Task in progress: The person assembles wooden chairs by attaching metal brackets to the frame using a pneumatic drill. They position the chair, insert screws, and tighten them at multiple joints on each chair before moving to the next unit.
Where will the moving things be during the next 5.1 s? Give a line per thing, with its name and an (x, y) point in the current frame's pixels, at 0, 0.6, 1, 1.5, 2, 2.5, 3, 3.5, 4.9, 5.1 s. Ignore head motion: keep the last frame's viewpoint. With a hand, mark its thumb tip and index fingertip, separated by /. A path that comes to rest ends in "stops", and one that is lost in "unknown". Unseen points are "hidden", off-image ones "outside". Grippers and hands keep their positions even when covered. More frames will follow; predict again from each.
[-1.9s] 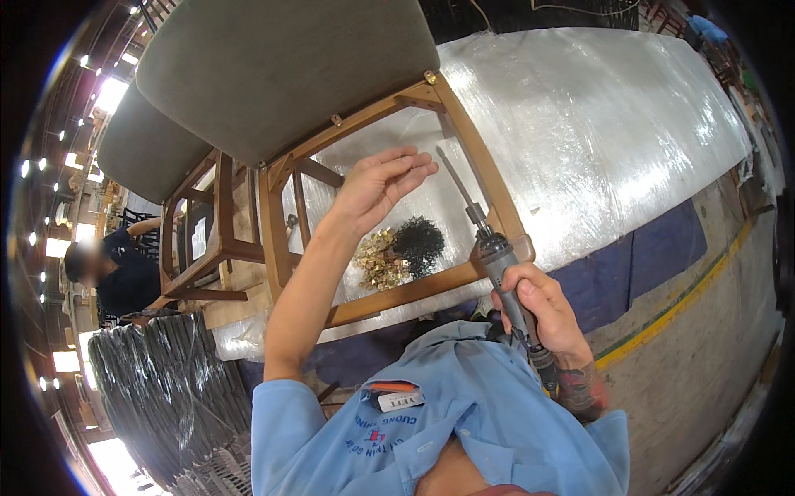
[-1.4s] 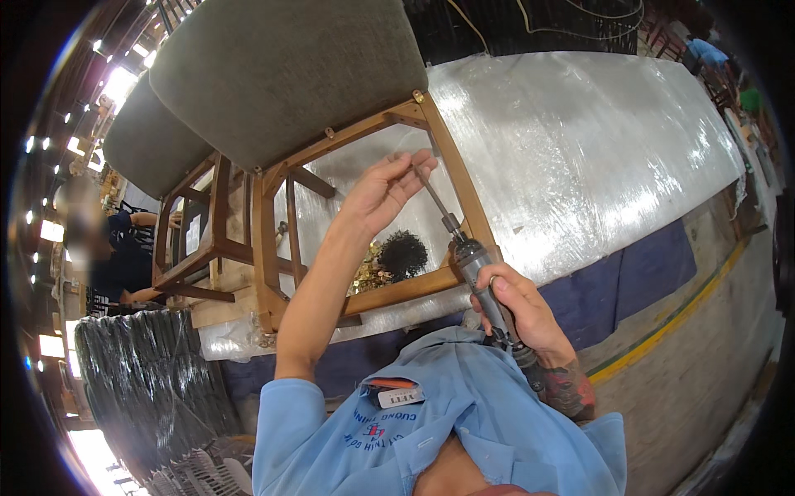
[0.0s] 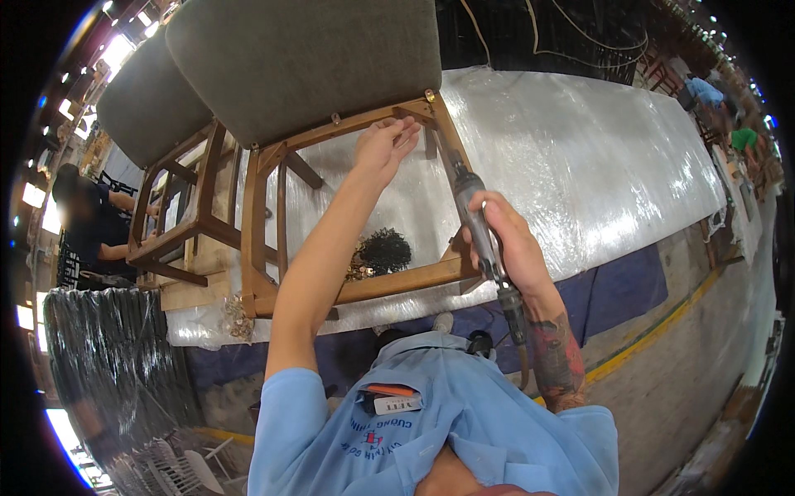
pneumatic drill: (479, 226) (470, 191) (466, 190) (463, 182) (473, 176) (468, 173) (470, 171) (471, 167) (393, 202) (383, 202)
left hand: (398, 119)/(401, 121) (438, 101)/(420, 125) (436, 102)/(421, 123) (434, 102)/(422, 124) (438, 105)/(425, 124) (438, 104)/(424, 124) (442, 104)/(428, 124) (392, 159)/(392, 154) (341, 120)/(351, 127) (351, 126)/(356, 138)
right hand: (489, 203)/(469, 209) (472, 154)/(455, 161) (467, 152)/(452, 159) (462, 142)/(447, 149) (469, 138)/(456, 149) (460, 134)/(450, 147) (462, 131)/(451, 142) (459, 127)/(449, 136) (382, 167)/(373, 179) (372, 165)/(364, 179)

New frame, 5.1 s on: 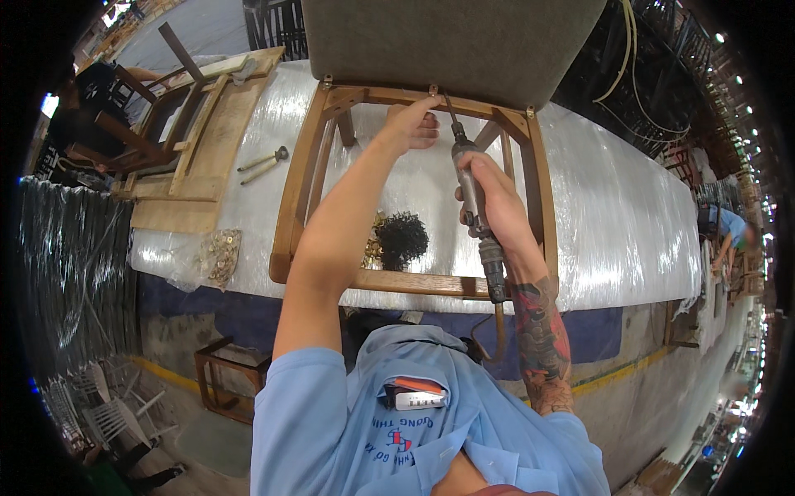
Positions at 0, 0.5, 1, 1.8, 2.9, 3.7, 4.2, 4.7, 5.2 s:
pneumatic drill: (473, 201) (461, 190) (453, 185) (444, 188) (454, 176) (492, 201) (568, 310) (566, 297) (572, 279)
left hand: (438, 103)/(434, 116) (437, 103)/(434, 111) (437, 100)/(434, 111) (441, 96)/(439, 115) (443, 101)/(441, 118) (483, 89)/(469, 114) (466, 271)/(475, 293) (406, 260)/(397, 251) (395, 257)/(393, 251)
right hand: (479, 161)/(460, 169) (465, 150)/(446, 156) (459, 151)/(441, 156) (450, 142)/(435, 150) (452, 133)/(442, 144) (464, 315)/(538, 257) (543, 314)/(568, 275) (527, 284)/(531, 262) (537, 273)/(537, 252)

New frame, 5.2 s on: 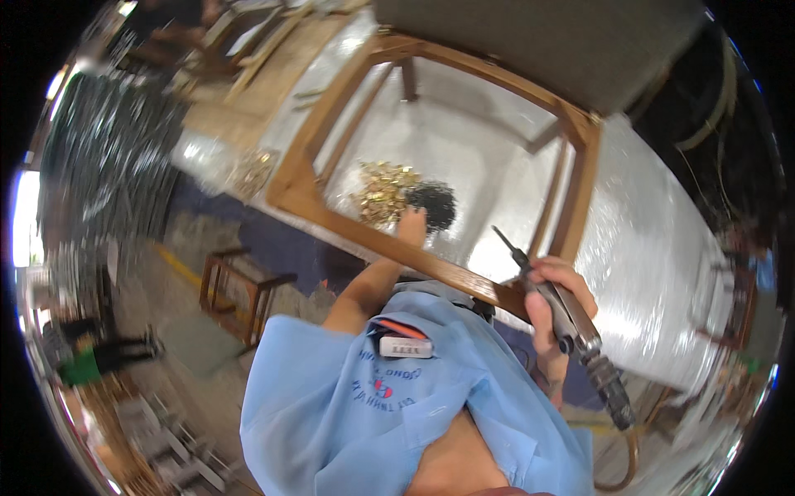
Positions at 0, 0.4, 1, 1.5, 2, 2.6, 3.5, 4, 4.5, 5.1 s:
pneumatic drill: (569, 320) (570, 312) (572, 312) (594, 288) (604, 292) (615, 280) (615, 277) (648, 271) (684, 218) (686, 121)
left hand: (421, 223)/(422, 216) (428, 199)/(429, 205) (423, 184)/(425, 193) (449, 200)/(434, 213) (468, 207)/(451, 217) (480, 192)/(457, 206) (484, 187)/(461, 200) (481, 170)/(479, 193) (431, 207)/(435, 209) (426, 197)/(429, 199)
right hand: (532, 295)/(543, 272) (546, 299)/(554, 269) (543, 299)/(551, 272) (555, 278)/(582, 252) (577, 288)/(601, 256) (594, 274)/(622, 247) (601, 271)/(626, 244) (637, 260)/(663, 238) (663, 174)/(684, 172) (647, 98)/(662, 88)

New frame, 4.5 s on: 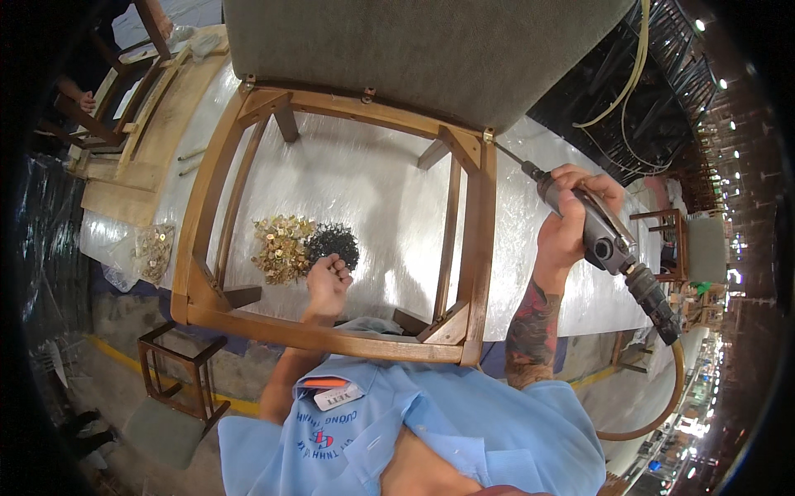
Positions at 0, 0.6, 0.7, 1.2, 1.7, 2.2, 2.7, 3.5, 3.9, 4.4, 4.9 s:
pneumatic drill: (596, 231) (591, 130) (589, 123) (583, 108) (595, 131) (467, 165) (450, 164) (472, 29) (469, 28) (448, 15) (461, 21)
left hand: (330, 256)/(334, 257) (322, 248)/(326, 249) (324, 245)/(329, 246) (328, 233)/(332, 231) (354, 190)/(365, 191) (355, 153)/(371, 157) (355, 155)/(372, 166) (343, 199)/(360, 203) (346, 207)/(354, 216) (344, 205)/(355, 222) (332, 158)/(340, 187)
right hand: (567, 191)/(591, 182) (544, 112)/(561, 97) (541, 112)/(552, 89) (535, 97)/(544, 85) (572, 117)/(579, 71) (428, 197)/(457, 115) (411, 193)/(440, 114) (427, 31)/(426, 3) (419, 25)/(426, 4) (401, 19)/(404, 11) (415, 27)/outside

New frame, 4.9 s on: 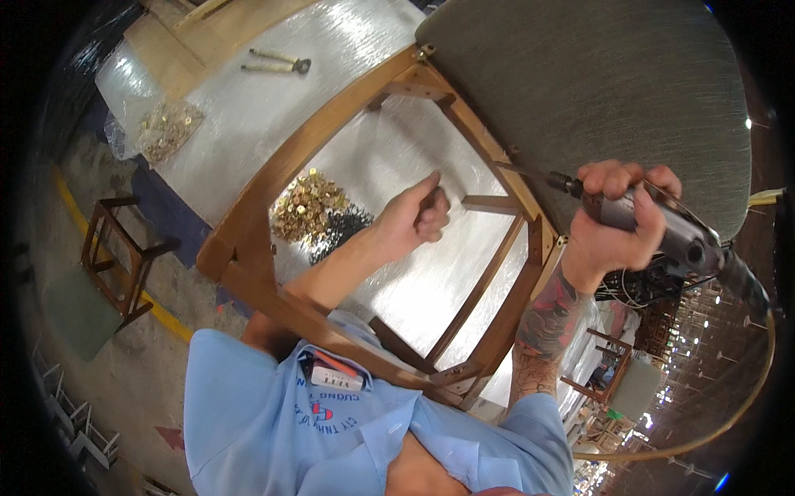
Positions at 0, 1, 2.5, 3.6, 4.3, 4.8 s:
pneumatic drill: (661, 226) (596, 264) outside (656, 322) hidden hidden
wooden chair with gray backrest: (475, 176) (475, 176) (475, 176) (475, 176) (452, 157) (411, 27)
left hand: (436, 175)/(429, 208) (438, 166)/(439, 211) (399, 216)/(407, 223) (328, 226)/(329, 224) (287, 185)/(284, 162) (179, 2)/outside
right hand: (637, 198)/(654, 172) (564, 227)/(592, 184) (520, 9)/(520, 7) (662, 307)/(676, 281) (480, 271)/(467, 270) (459, 154)/(454, 162)

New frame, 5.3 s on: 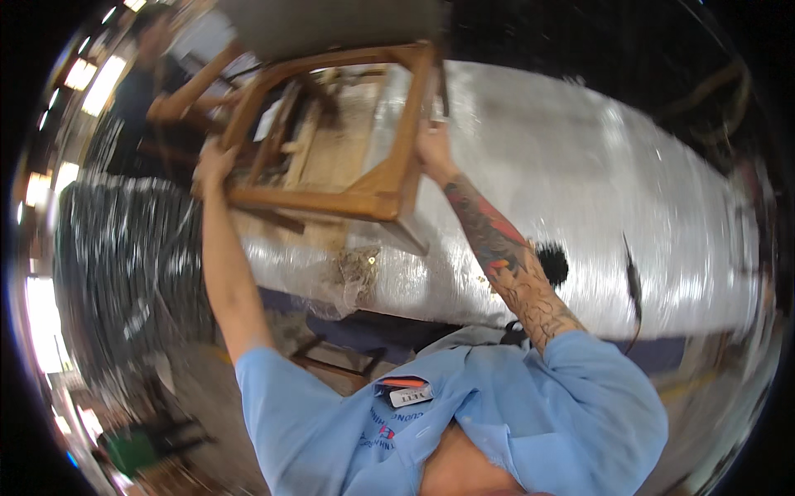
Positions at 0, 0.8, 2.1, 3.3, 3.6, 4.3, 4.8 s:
wooden chair with gray backrest: (338, 105) (389, 125) (389, 125) (389, 125) (389, 125) (389, 125) hidden
wooden chair with gray backrest: (767, 227) (767, 227) (767, 227) (767, 227) (767, 227) (764, 245) (768, 290)
left hand: (238, 147)/(224, 137) (569, 317)/(567, 312) (648, 375)/(644, 378) (737, 311)/(729, 320) (743, 312)/(737, 319) unknown
right hand: (422, 118)/(422, 124) (561, 366)/(557, 367) (623, 415)/(619, 415) (737, 323)/(735, 322) (763, 285)/(761, 283) (766, 260)/(764, 260) (753, 310)/(751, 308)

